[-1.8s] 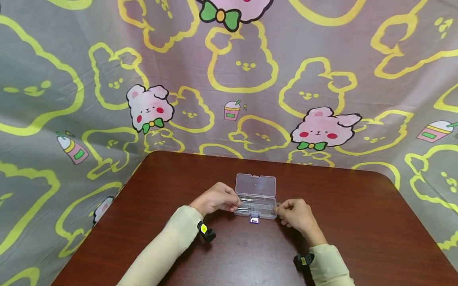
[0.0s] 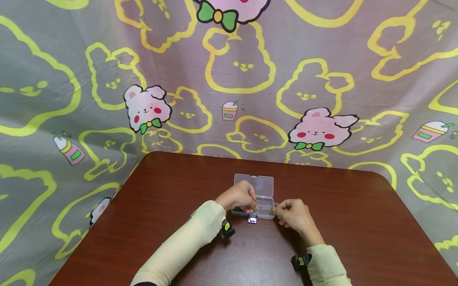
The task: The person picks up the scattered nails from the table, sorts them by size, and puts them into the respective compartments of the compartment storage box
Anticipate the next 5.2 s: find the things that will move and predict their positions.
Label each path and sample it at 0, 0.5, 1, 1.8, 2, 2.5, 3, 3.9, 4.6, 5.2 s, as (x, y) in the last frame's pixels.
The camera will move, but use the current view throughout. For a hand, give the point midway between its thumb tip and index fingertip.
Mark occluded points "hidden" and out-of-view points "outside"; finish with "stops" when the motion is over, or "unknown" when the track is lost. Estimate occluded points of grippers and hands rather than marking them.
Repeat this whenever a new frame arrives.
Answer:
small silver nail: hidden hidden hidden hidden hidden hidden (215, 202) (214, 202) (218, 200) (226, 199)
left hand: (256, 207) (256, 203) (247, 198) (230, 196) (227, 197) (220, 197) (212, 200) (209, 205) (215, 204) (223, 202)

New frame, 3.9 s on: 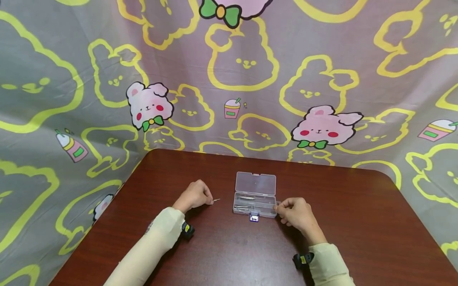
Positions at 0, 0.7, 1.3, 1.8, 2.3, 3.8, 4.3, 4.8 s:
small silver nail: (216, 200) (220, 198) (228, 197) (235, 197) (242, 196) hidden hidden hidden
left hand: (211, 203) (217, 202) (225, 200) (232, 198) (240, 199) (257, 205) (260, 208) (262, 209)

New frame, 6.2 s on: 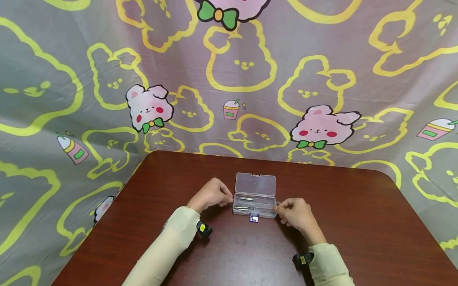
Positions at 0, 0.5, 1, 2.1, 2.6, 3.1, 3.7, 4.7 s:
small silver nail: hidden hidden hidden (216, 199) (222, 195) (228, 192) (238, 196) (255, 203)
left hand: (232, 201) (222, 200) (216, 201) (209, 202) (219, 199) (226, 196) (235, 199) (252, 207)

